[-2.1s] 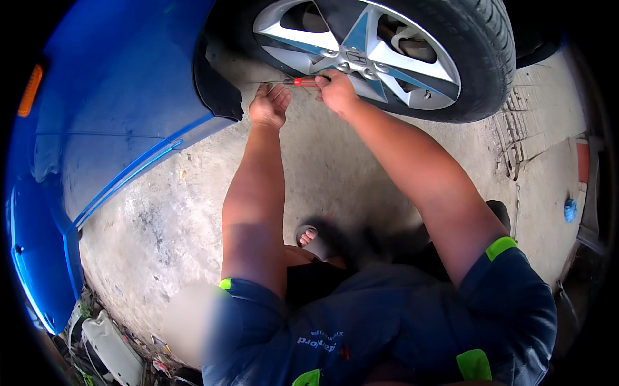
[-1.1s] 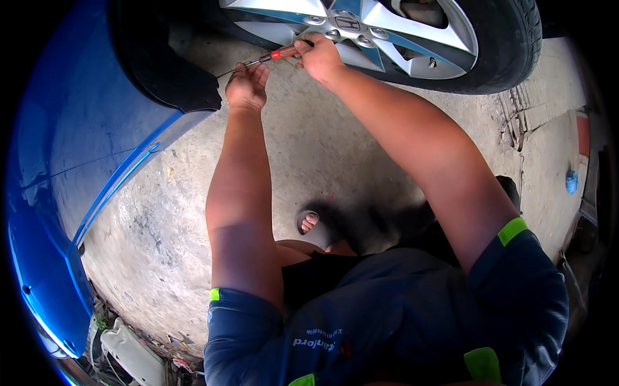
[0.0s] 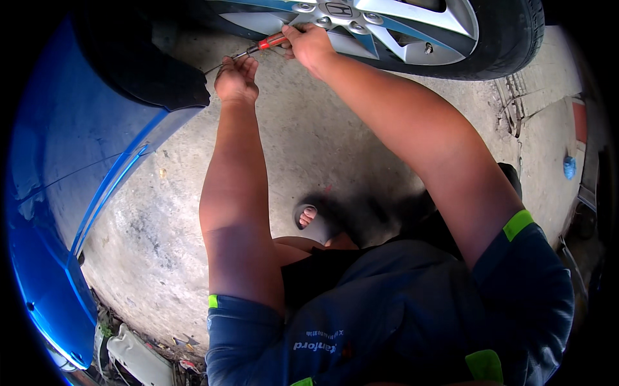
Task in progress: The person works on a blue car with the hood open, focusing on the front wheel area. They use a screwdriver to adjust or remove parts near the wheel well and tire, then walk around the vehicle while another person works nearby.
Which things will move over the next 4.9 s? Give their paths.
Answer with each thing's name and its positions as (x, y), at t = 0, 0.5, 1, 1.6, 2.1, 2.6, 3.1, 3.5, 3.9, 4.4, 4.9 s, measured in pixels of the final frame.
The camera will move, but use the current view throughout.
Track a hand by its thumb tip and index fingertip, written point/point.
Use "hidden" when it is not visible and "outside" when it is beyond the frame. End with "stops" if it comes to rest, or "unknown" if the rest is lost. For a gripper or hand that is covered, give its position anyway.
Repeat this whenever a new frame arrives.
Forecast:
red-handled screwdriver: (256, 48) (257, 47) (255, 50) (257, 44) (250, 45) (249, 53) (260, 42) (257, 34) (256, 31) (258, 30) (276, 41)
left hand: (224, 61)/(236, 58) (227, 59)/(237, 57) (221, 61)/(232, 58) (218, 66)/(224, 62) (211, 83)/(212, 80) (203, 87)/(199, 80) (201, 79)/(205, 70) (214, 69)/(216, 63) (224, 61)/(229, 59) (222, 60)/(223, 58) (225, 60)/(229, 65)
right hand: (284, 29)/(285, 37) (277, 27)/(274, 39) (274, 32)/(272, 45) (272, 24)/(270, 39) (267, 31)/(274, 39) (266, 42)/(269, 49) (276, 32)/(285, 33) (269, 19)/(281, 20) (267, 14)/(284, 19) (268, 16)/(284, 18) (291, 36)/(301, 40)

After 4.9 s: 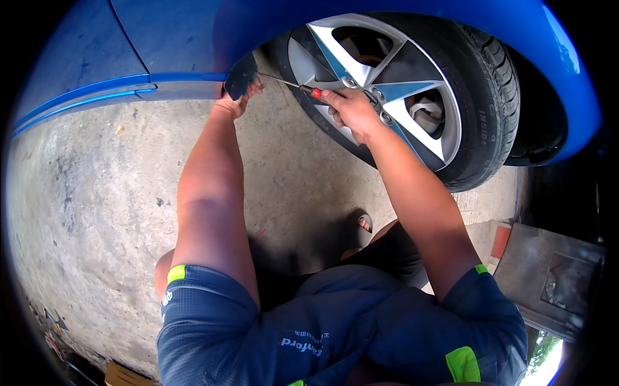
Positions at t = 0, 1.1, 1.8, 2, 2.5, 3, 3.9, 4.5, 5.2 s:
red-handled screwdriver: (308, 90) (307, 93) (318, 97) (319, 96) (318, 89) (316, 93) (329, 98) (342, 105) (338, 95)
left hand: (252, 72)/(251, 79) (252, 72)/(253, 79) (261, 74)/(260, 77) (261, 73)/(261, 76) (262, 74)/(262, 76) (261, 71)/(265, 73) (270, 78)/(266, 86) (283, 77)/(284, 88) (281, 76)/(277, 86)
right hand: (323, 94)/(323, 101) (326, 96)/(322, 107) (333, 103)/(338, 105) (332, 104)/(341, 106) (332, 91)/(340, 101) (334, 95)/(331, 106) (347, 96)/(346, 114) (359, 109)/(357, 125) (355, 93)/(359, 115)

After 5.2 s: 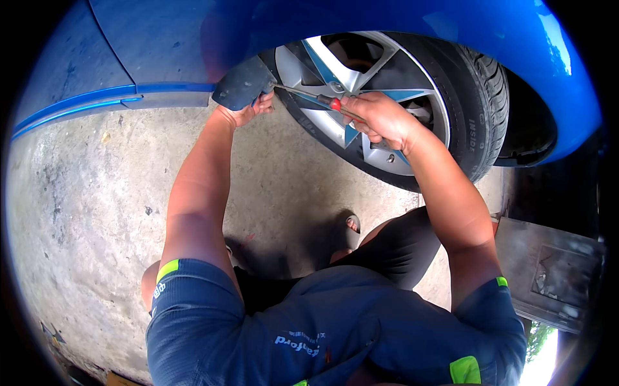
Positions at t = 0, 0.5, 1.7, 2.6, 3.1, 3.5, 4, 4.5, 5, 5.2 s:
red-handled screwdriver: (326, 101) (319, 100) (309, 99) (267, 79) (259, 74) (257, 75) (315, 131) (324, 160) (336, 159) (338, 160)
left hand: (268, 81)/(263, 91) (260, 82)/(253, 93) (254, 78)/(253, 81) (243, 79)/(251, 77) (247, 81)/(251, 75) (246, 80)/(251, 75) (228, 80)/(237, 77) (244, 137)/(242, 144) (219, 139)/(214, 138) (208, 127)/(202, 130)
right hand: (343, 100)/(346, 121) (330, 103)/(339, 116) (321, 105)/(330, 108) (253, 106)/(277, 91) (255, 96)/(265, 85) (251, 97)/(263, 87) (319, 148)/(326, 142) (337, 171)/(341, 165) (352, 170)/(349, 166) (355, 171)/(351, 167)

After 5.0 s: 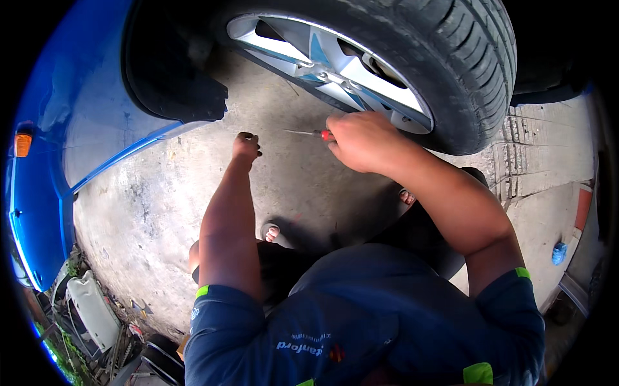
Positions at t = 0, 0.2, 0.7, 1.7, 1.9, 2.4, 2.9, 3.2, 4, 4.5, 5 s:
red-handled screwdriver: (320, 134) (320, 136) (323, 138) (250, 115) (250, 112) (254, 104) (252, 101) (255, 99) (253, 99) (258, 99) (256, 93)
left hand: (256, 135)/(254, 135) (239, 130)/(238, 133) (223, 125)/(224, 132) (207, 113)/(221, 108) (209, 113)/(221, 109) (207, 110)/(218, 110) (214, 103)/(227, 104) (214, 104)/(227, 106) (210, 102)/(223, 102) (214, 101)/(228, 103) (221, 97)/(238, 100)
right hand: (340, 142)/(342, 137) (342, 142)/(341, 139) (341, 151)/(345, 141) (264, 127)/(267, 112) (264, 123)/(267, 109) (259, 111)/(268, 107) (262, 103)/(266, 95) (262, 107)/(273, 102) (265, 106)/(272, 101) (269, 107)/(278, 98) (274, 102)/(284, 86)

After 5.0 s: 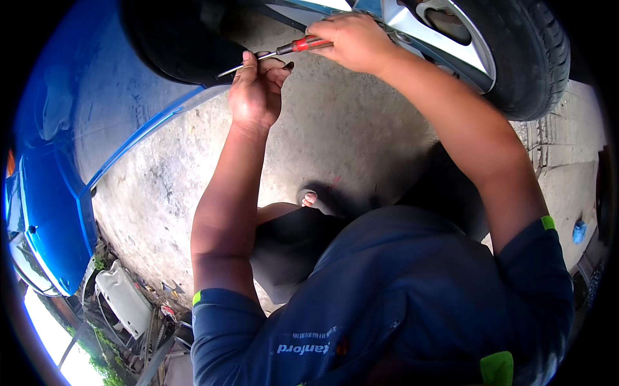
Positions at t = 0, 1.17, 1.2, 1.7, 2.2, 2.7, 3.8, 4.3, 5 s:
red-handled screwdriver: (287, 48) (288, 64) (289, 64) (287, 55) stops
right hand: (310, 58)/(318, 40) (312, 75)/(323, 73) (313, 78)/(326, 77) (315, 57)/(322, 41) (314, 72)/(319, 59) (306, 69)/(317, 62) (309, 60)/(310, 37) (308, 62)/(316, 60) (314, 63)/(314, 45)

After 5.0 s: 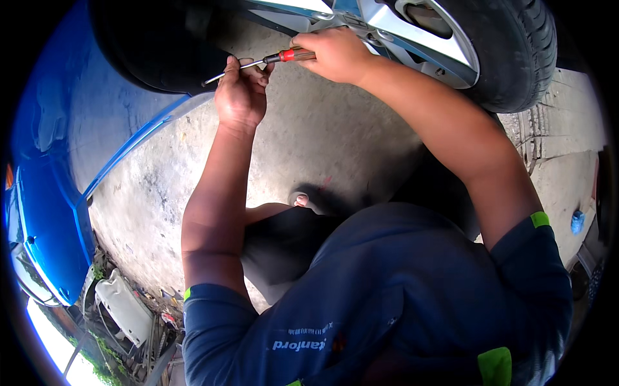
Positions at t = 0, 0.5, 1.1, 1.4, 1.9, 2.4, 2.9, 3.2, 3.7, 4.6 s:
left hand: (230, 60)/(251, 62) (231, 62)/(248, 65) (230, 57)/(246, 65) (235, 57)/(250, 65) (237, 49)/(257, 59) (300, 54)/(292, 35) (295, 53)/(289, 45) (302, 54)/(286, 47) (304, 58)/(284, 52) (299, 57)/(286, 47)
right hand: (301, 63)/(300, 45) (301, 76)/(307, 72) (294, 63)/(296, 46) (303, 66)/(313, 53) (290, 45)/(297, 37) (307, 10)/(294, 22) (311, 29)/(314, 55) (306, 47)/(308, 43) (307, 36)/(304, 47) (316, 35)/(314, 48)

